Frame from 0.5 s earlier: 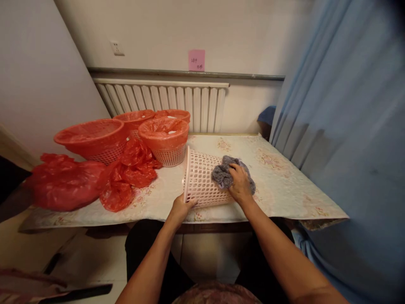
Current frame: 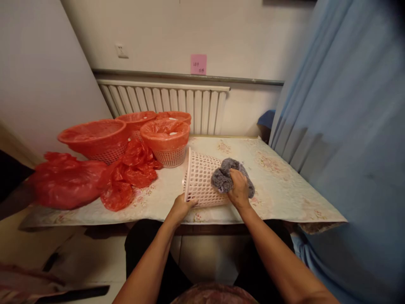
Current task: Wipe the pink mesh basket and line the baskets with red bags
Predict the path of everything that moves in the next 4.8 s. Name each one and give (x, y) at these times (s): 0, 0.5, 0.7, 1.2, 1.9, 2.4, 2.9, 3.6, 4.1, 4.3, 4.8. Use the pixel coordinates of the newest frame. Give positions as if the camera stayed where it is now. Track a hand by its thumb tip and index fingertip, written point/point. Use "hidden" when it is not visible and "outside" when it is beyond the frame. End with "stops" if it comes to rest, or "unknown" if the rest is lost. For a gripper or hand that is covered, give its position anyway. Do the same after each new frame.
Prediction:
gray cleaning cloth: (232, 177) (211, 179) (238, 179) (231, 175) (232, 182) (232, 180) (212, 182) (231, 177) (211, 179) (235, 177) (235, 174)
right hand: (227, 181)/(225, 174) (211, 189)/(204, 179) (233, 183)/(231, 174) (224, 176)/(223, 168) (229, 190)/(225, 179) (226, 183)/(226, 173) (212, 193)/(206, 184) (224, 179)/(224, 168) (209, 188)/(203, 179) (232, 182)/(228, 173) (229, 177)/(229, 166)

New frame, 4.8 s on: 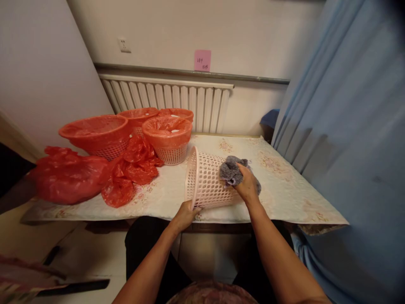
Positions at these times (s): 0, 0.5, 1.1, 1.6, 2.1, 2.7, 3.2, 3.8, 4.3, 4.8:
gray cleaning cloth: (238, 173) (213, 178) (245, 176) (207, 181) (245, 178) (242, 178) (207, 184) (246, 184) (205, 190) (210, 178)
right hand: (232, 176)/(232, 165) (212, 187)/(205, 176) (240, 177)/(242, 170) (204, 191)/(198, 181) (244, 184)/(244, 173) (240, 185)/(241, 173) (205, 195)/(199, 185) (245, 189)/(249, 178) (203, 199)/(198, 186) (213, 181)/(206, 172)

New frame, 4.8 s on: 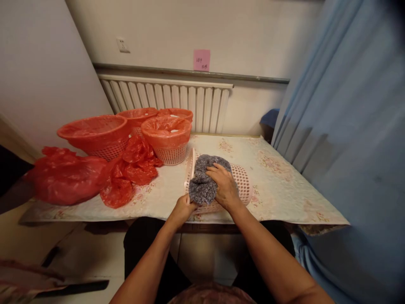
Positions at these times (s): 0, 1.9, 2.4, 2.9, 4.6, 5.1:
gray cleaning cloth: (209, 178) (236, 179) (211, 181) (208, 179) (219, 181) (220, 181)
left hand: (201, 202)/(199, 200) (200, 204)/(202, 198) (205, 202)/(205, 199) (206, 198)/(205, 192) unknown
right hand: (212, 182)/(205, 173) (235, 184)/(234, 178) (216, 186)/(211, 179) (210, 183)/(205, 178) (221, 188)/(216, 182) (221, 189)/(216, 185)

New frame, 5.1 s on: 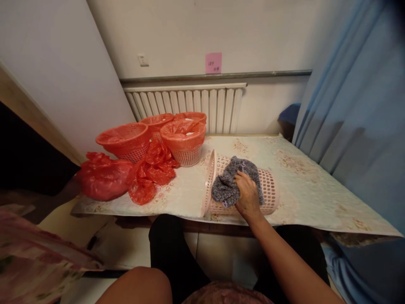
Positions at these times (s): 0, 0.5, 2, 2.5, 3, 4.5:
gray cleaning cloth: (236, 181) (235, 182) (234, 178) (264, 176) (223, 181) (239, 180)
right hand: (238, 188)/(232, 184) (237, 189)/(231, 184) (236, 187)/(231, 182) (264, 179)/(267, 173) (223, 185)/(218, 178) (242, 188)/(237, 183)

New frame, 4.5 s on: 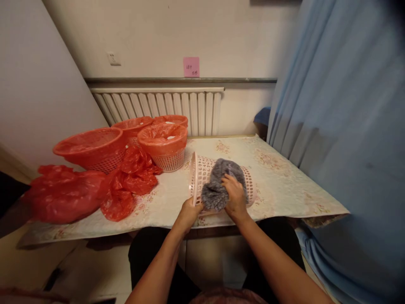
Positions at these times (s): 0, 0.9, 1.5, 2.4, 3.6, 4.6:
gray cleaning cloth: (223, 183) (205, 186) (247, 177) (232, 180) (238, 177) (215, 185)
left hand: (208, 200)/(207, 197) (203, 198)/(202, 193) (208, 210)/(209, 204) (209, 202)/(208, 197) (205, 208)/(206, 203) (202, 204)/(202, 199)
right hand: (225, 191)/(220, 186) (207, 191)/(200, 186) (249, 180)/(249, 174) (233, 185)/(229, 179) (240, 182)/(238, 174) (218, 192)/(212, 188)

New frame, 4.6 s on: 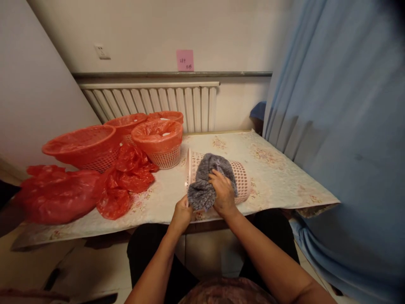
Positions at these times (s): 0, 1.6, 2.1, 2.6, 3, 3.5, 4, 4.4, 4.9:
gray cleaning cloth: (211, 180) (227, 173) (225, 175) (212, 179) (245, 176) (212, 187) (222, 177) (237, 178) (199, 186)
left hand: (199, 199)/(198, 194) (200, 203)/(200, 198) (206, 202)/(206, 198) (202, 196)/(200, 194) (202, 203)/(201, 198) (202, 207)/(203, 203) (201, 202)/(200, 197) (206, 204)/(206, 197) unknown
right hand: (214, 187)/(208, 184) (228, 178)/(224, 172) (226, 180)/(224, 174) (215, 184)/(210, 179) (247, 180)/(248, 172) (215, 191)/(210, 187) (223, 184)/(219, 179) (239, 182)/(241, 174) (201, 190)/(194, 187)

